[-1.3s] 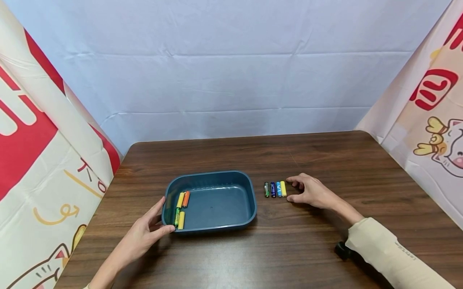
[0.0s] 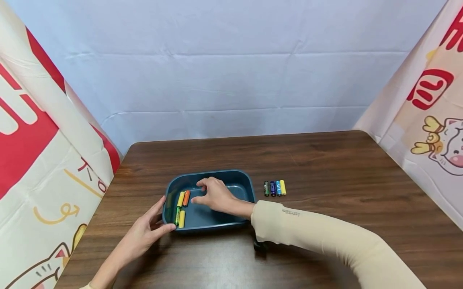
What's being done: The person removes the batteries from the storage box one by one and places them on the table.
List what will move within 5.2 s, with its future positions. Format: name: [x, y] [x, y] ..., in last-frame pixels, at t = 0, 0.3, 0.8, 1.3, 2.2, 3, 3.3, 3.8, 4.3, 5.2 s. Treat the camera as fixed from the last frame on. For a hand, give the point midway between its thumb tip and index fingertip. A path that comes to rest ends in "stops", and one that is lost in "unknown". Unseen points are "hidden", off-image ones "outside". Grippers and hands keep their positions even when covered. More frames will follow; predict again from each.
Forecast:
orange battery: [187, 198] [187, 198] [186, 197] [186, 198] [210, 172] [284, 169] [291, 178] [292, 186] stops
right hand: [199, 192] [194, 196] [191, 197] [190, 198] [215, 176] [288, 172] [294, 180] [295, 187] stops

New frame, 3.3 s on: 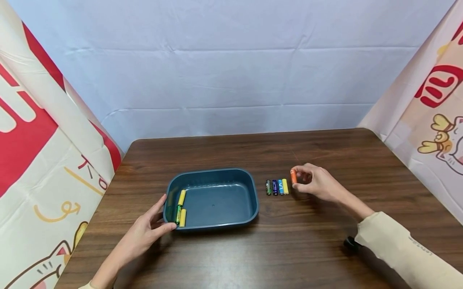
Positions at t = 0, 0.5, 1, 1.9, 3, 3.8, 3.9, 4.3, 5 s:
right hand: [297, 179] [298, 186] [297, 186] [297, 186] [257, 178] [192, 213] [191, 214] stops

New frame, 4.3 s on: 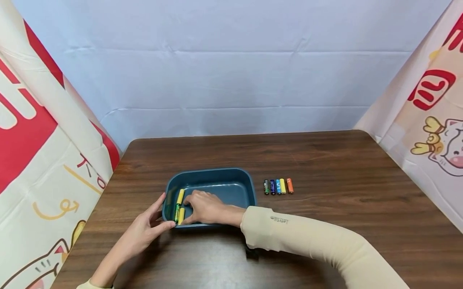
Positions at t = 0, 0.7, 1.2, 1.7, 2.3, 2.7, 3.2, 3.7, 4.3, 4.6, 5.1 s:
yellow battery: [181, 216] [182, 215] [182, 214] [182, 212] [187, 202] [227, 173] [288, 165] [298, 183] stops
right hand: [188, 214] [188, 215] [190, 218] [188, 214] [194, 204] [233, 178] [292, 168] [304, 184] stops

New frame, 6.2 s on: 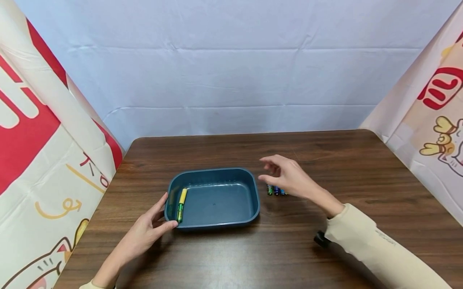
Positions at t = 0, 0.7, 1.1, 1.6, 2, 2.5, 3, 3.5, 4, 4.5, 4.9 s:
yellow battery: [183, 196] [183, 196] [183, 196] [182, 196] [182, 195] [183, 195] [182, 195] [182, 193] [212, 170] [283, 155] [307, 176]
right hand: [265, 170] [196, 194] [192, 195] [189, 195] [188, 197] [189, 202] [188, 198] [187, 195] [218, 174] [287, 161] [311, 179]

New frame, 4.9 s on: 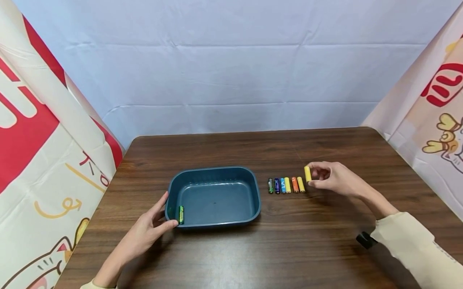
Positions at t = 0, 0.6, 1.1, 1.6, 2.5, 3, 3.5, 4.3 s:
yellow battery: [308, 174] [308, 184] stops
right hand: [312, 177] [312, 184] [312, 184] [313, 185] [313, 184] [302, 171] [228, 187] [190, 212]

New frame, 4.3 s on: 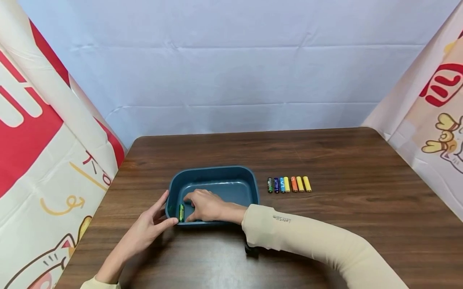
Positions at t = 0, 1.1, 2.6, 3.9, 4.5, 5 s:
green battery: [182, 213] [180, 210] [267, 149] [314, 183] stops
right hand: [189, 210] [185, 210] [272, 156] [320, 183] stops

